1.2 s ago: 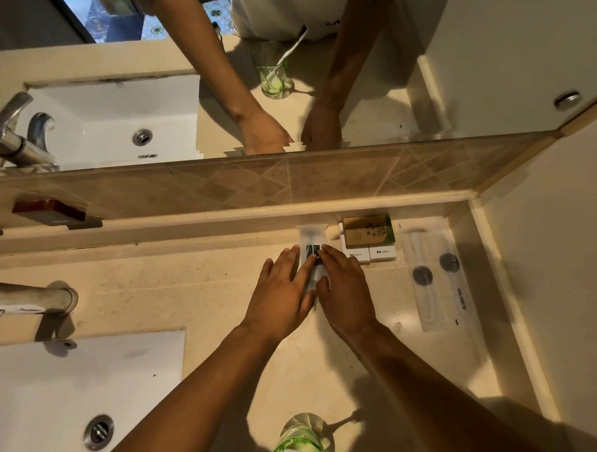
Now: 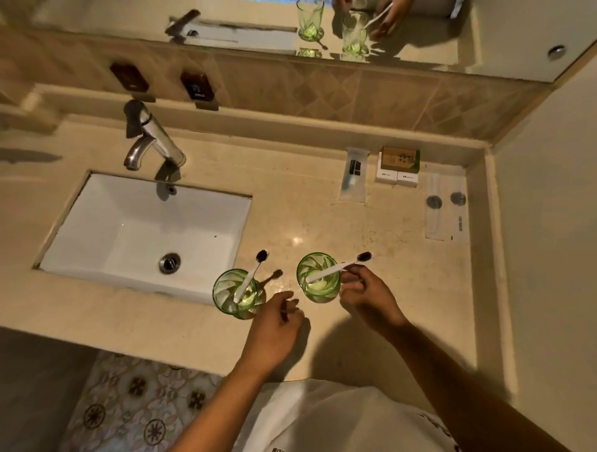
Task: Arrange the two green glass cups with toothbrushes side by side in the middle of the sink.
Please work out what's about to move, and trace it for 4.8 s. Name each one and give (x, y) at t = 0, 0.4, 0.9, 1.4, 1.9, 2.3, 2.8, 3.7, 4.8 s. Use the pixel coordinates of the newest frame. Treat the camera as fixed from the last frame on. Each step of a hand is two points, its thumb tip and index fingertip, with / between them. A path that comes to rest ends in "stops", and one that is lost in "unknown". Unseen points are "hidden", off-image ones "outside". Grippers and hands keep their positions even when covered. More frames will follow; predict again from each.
green glass cup: (319, 277) (318, 276) (332, 233) (321, 151) (317, 152) (315, 146) stops
green glass cup: (239, 294) (239, 294) (239, 294) (239, 294) (239, 294) (239, 294) (239, 294) (239, 294) (231, 256)
white toothbrush with black bristles: (339, 267) (338, 267) (354, 225) (349, 134) (331, 147) (323, 152) (325, 150) (326, 144) (326, 144)
white toothbrush with black bristles: (250, 277) (250, 277) (250, 277) (250, 277) (250, 277) (250, 277) (250, 277) (250, 277) (246, 249)
left hand: (298, 311)/(300, 295) (309, 295)/(308, 280) (325, 241)/(330, 231) (320, 144)/(319, 152) (302, 143)/(312, 144) (303, 133)/(312, 139) (295, 140)/(304, 139) (201, 284)/(208, 286) (209, 275)/(215, 247)
right hand: (346, 293)/(339, 272) (335, 293)/(334, 270) (349, 247)/(342, 220) (335, 164)/(332, 143) (329, 168)/(327, 156) (324, 165)/(324, 151) (321, 173)/(327, 159) (290, 303)/(283, 282) (238, 278)/(237, 254)

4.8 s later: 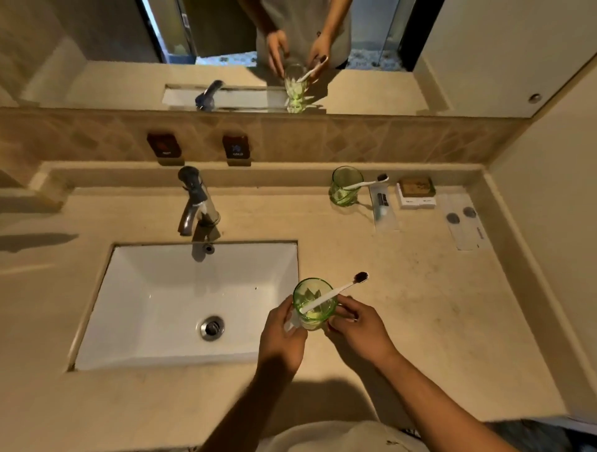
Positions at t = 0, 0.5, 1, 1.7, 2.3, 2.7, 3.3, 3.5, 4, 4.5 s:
green glass cup: (313, 303) (300, 221) (295, 188) (298, 185) stops
white toothbrush with black bristles: (333, 293) (319, 215) (311, 184) (314, 181) stops
left hand: (306, 327)/(302, 297) (294, 231)/(285, 211) (287, 196)/(281, 180) (293, 196)/(284, 178) (263, 209)/(260, 197) (269, 210)/(261, 197) stops
right hand: (333, 323)/(324, 300) (309, 234)/(314, 221) (302, 195)/(305, 192) (301, 190)/(305, 188) (312, 190)/(315, 189) (316, 181)/(315, 183) (321, 173)/(317, 173) (321, 169)/(318, 169) (319, 165)/(315, 167) (318, 165)/(313, 169)

